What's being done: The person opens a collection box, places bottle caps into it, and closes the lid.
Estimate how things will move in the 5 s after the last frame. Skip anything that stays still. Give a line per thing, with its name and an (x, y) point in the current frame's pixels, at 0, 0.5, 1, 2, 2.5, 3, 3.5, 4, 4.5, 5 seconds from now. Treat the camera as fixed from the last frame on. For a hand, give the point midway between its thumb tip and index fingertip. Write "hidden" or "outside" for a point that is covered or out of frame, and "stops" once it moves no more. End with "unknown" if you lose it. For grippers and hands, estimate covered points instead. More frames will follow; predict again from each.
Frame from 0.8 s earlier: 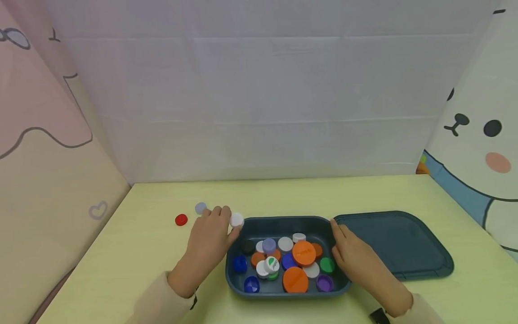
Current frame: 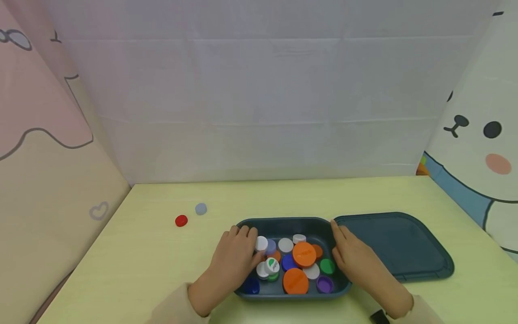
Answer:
left hand: (257, 247) (255, 252) (255, 251) (236, 227) (211, 218) (193, 219) (181, 221) (176, 224) stops

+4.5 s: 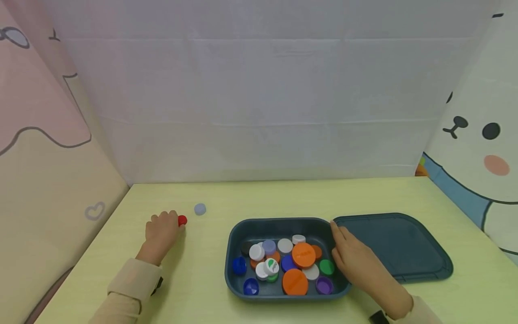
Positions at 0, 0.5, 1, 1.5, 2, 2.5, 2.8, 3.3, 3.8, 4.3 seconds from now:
red bottle cap: (182, 220) (183, 220) (183, 221) (184, 219) (196, 215) (215, 219) (228, 227) (250, 248) (253, 263) (253, 267)
left hand: (176, 227) (177, 226) (177, 227) (180, 224) (190, 221) (210, 225) (224, 233) (246, 252) (249, 265) (249, 271)

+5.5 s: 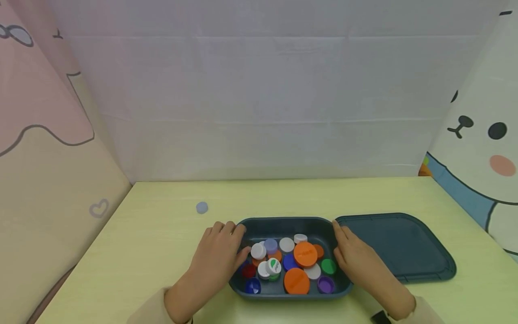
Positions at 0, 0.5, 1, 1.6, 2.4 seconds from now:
left hand: (244, 242) (225, 224) (211, 219) (201, 212) unknown

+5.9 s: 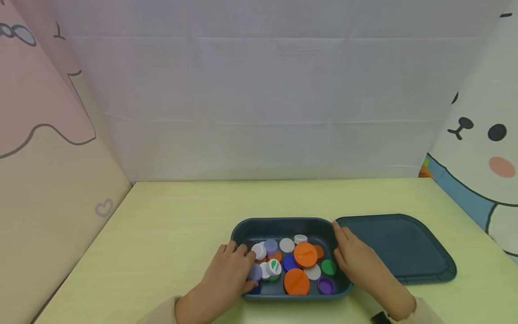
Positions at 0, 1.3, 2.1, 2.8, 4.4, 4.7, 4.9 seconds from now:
left hand: (253, 274) (246, 249) (235, 234) stops
right hand: (333, 235) (334, 235) (345, 229) (393, 229) (451, 259) unknown

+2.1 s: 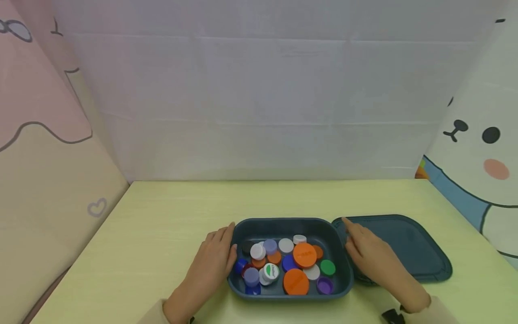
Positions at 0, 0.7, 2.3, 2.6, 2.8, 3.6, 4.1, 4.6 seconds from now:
dark blue box lid: (390, 249) (390, 249) (390, 249) (391, 247) (391, 246) (393, 242) (395, 237) (395, 233)
right hand: (344, 229) (391, 230) (447, 259) unknown

